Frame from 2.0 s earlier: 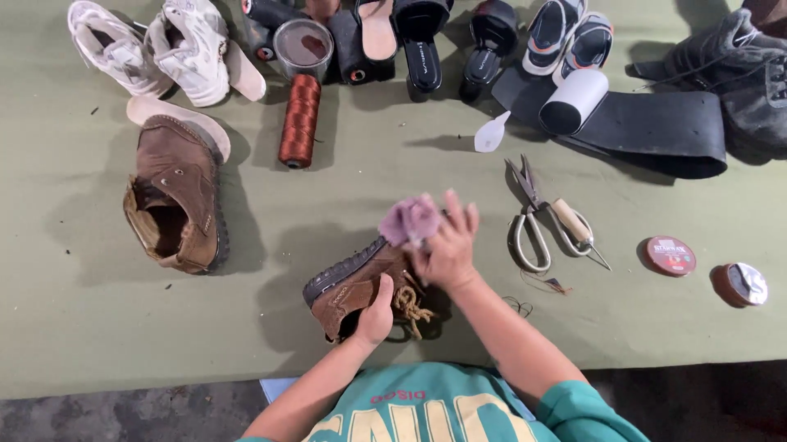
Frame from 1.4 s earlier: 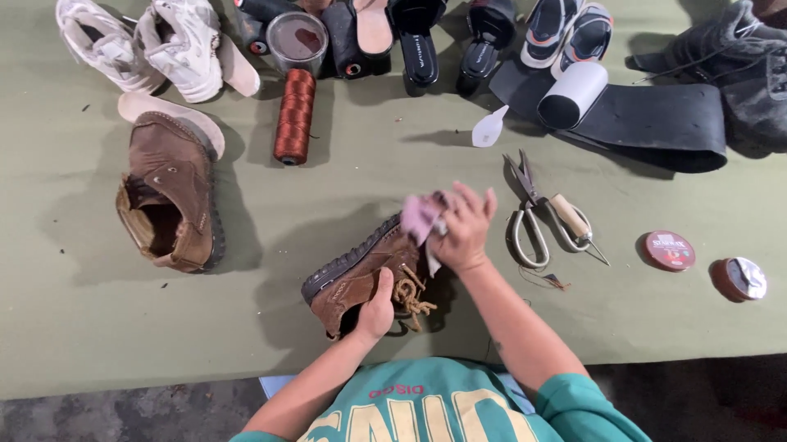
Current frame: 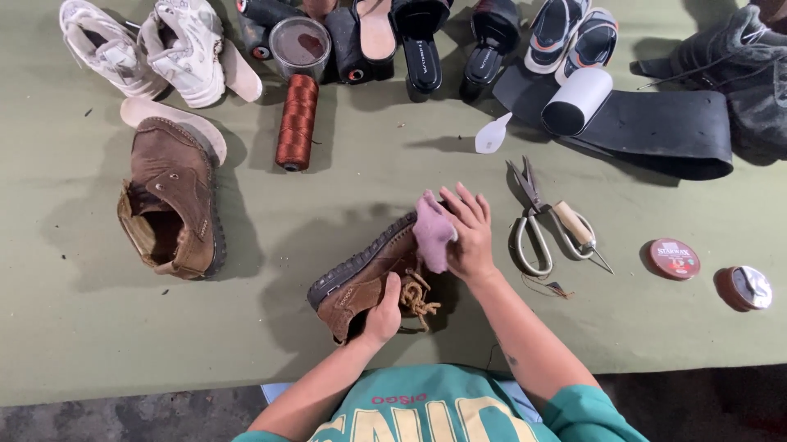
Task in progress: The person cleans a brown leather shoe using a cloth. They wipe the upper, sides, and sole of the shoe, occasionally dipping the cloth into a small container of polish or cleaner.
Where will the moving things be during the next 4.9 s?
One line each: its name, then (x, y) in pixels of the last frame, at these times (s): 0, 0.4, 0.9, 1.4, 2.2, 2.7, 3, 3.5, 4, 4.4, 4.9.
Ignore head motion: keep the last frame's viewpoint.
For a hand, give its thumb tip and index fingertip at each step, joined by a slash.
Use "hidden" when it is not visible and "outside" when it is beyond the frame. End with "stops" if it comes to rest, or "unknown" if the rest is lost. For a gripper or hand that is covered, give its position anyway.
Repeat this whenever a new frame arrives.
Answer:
brown leather lace-up shoe: (379, 270) (388, 270) (386, 270) (387, 267) (387, 266) (386, 264) (386, 265) (388, 268) (399, 277) (397, 276) (393, 270)
pink-purple cloth: (433, 232) (482, 268) (470, 234) (449, 247) (447, 257) (434, 250) (423, 265) (426, 282) (430, 294) (421, 289) (414, 292)
left hand: (395, 263)/(394, 264) (408, 264)/(404, 260) (404, 270)/(402, 268) (402, 266)/(401, 266) (401, 282)/(400, 272) (402, 271)/(401, 272) (402, 265)/(402, 256) (405, 267)/(405, 262) (417, 305)/(419, 295) (421, 296)/(420, 289) (412, 304)/(414, 293)
right hand: (442, 226)/(428, 206) (475, 271)/(477, 255) (474, 253)/(470, 253) (427, 274)/(446, 243) (456, 256)/(468, 232) (434, 249)/(433, 229) (431, 278)/(419, 256) (432, 275)/(421, 255) (422, 269)/(427, 263) (424, 249)/(419, 247) (412, 257)/(412, 260)

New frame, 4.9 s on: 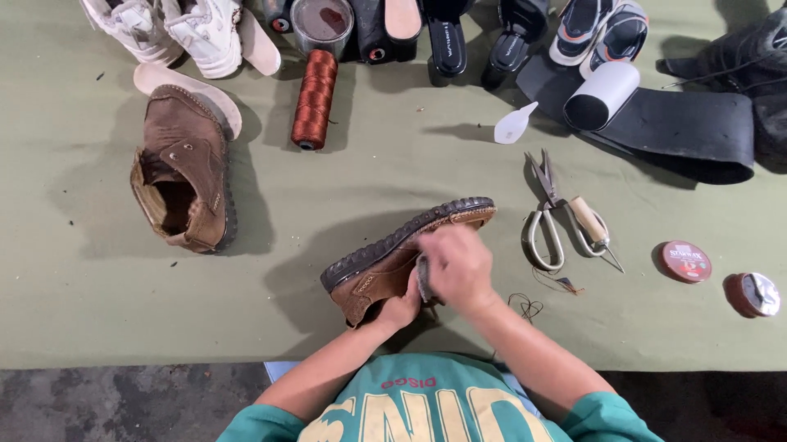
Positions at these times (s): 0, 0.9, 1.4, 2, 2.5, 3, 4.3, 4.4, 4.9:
pink-purple cloth: (425, 277) (421, 258) (435, 273) (429, 257) (432, 268) (425, 269) (432, 261) (425, 250) (429, 255)
left hand: (416, 292)/(418, 282) (423, 275)/(419, 261) (405, 286)/(416, 271) (427, 264)/(422, 250) (423, 263)/(420, 247) (422, 271)/(424, 262) (427, 278)/(425, 262) (416, 291)/(421, 275) (407, 267)/(426, 263)
right hand: (425, 242)/(424, 246) (421, 249)/(420, 255) (434, 259)/(432, 261) (424, 237)/(424, 238) (418, 253)/(423, 246) (424, 248)/(424, 249) (429, 231)/(426, 234) (417, 244)/(417, 245) (425, 246)/(427, 248)

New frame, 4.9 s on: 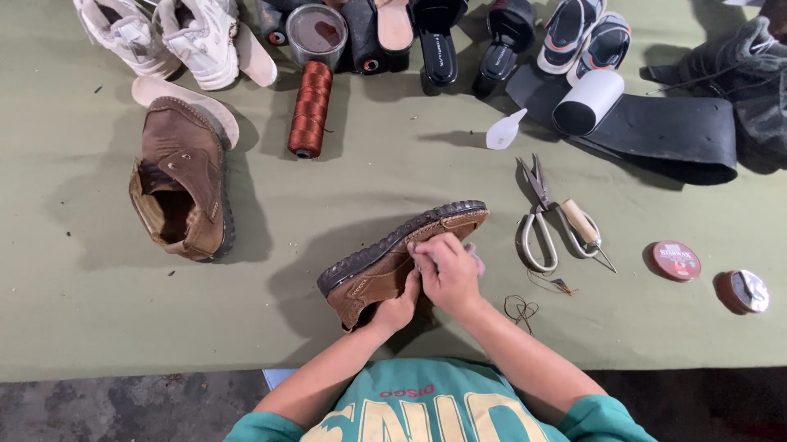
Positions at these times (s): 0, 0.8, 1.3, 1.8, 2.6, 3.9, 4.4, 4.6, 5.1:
brown leather lace-up shoe: (395, 262) (384, 263) (383, 264) (384, 265) (378, 263) (389, 265) stops
pink-purple cloth: (424, 258) (721, 320) (714, 326) (712, 328) (710, 328) (456, 304) (425, 267) (423, 258) (496, 294)
left hand: (403, 270)/(422, 266) (406, 282)/(407, 267) (403, 284)/(404, 268) (405, 285)/(404, 269) (397, 291)/(400, 274) (415, 281)/(417, 272) (398, 273)/(414, 266) (423, 278)/(419, 265) (415, 294)/(416, 277)
right hand: (420, 249)/(422, 250) (775, 289)/(775, 288) (745, 284)/(752, 286) (728, 285)/(738, 288) (752, 304)/(729, 285) (455, 251)/(449, 237) (435, 264)/(418, 254) (430, 261)/(415, 250) (533, 255)/(525, 260)

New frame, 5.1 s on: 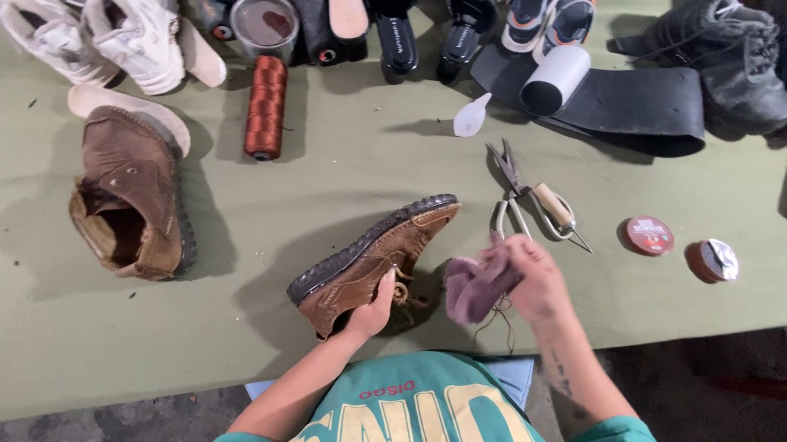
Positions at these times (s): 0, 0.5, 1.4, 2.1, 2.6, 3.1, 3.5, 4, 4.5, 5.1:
pink-purple cloth: (476, 286) (730, 310) (708, 304) (515, 277) (422, 287) (414, 290) (423, 287) (415, 292) (417, 290) (426, 282)
left hand: (398, 288)/(398, 271) (383, 281)/(382, 265) (368, 287)/(376, 270) (389, 286)/(390, 272) (398, 272)/(400, 256) (389, 282)/(394, 262) (398, 285)/(401, 268) (398, 275)/(401, 260) (398, 280)/(404, 268) (401, 286)/(405, 273)
right hand: (510, 244)/(502, 250) (742, 264)/(741, 266) (716, 257)/(704, 260) (550, 241)/(539, 233) (426, 240)/(416, 242) (413, 257)/(403, 245) (421, 248)/(409, 239) (417, 258)/(402, 253) (419, 257)/(404, 247) (437, 247)/(423, 231)

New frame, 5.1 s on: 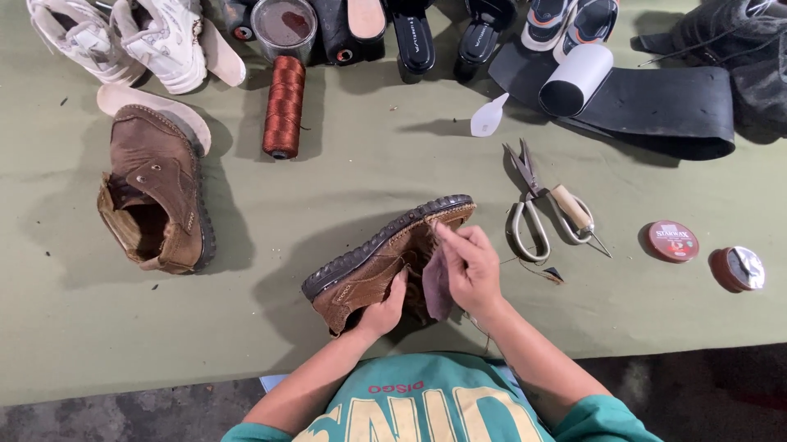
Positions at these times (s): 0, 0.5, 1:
pink-purple cloth: (437, 281) (418, 305) (423, 278)
left hand: (412, 284)/(416, 272) (403, 278)/(407, 261) (397, 284)/(403, 262)
right hand: (448, 246)/(435, 229) (412, 272)/(395, 259) (424, 255)/(415, 254)

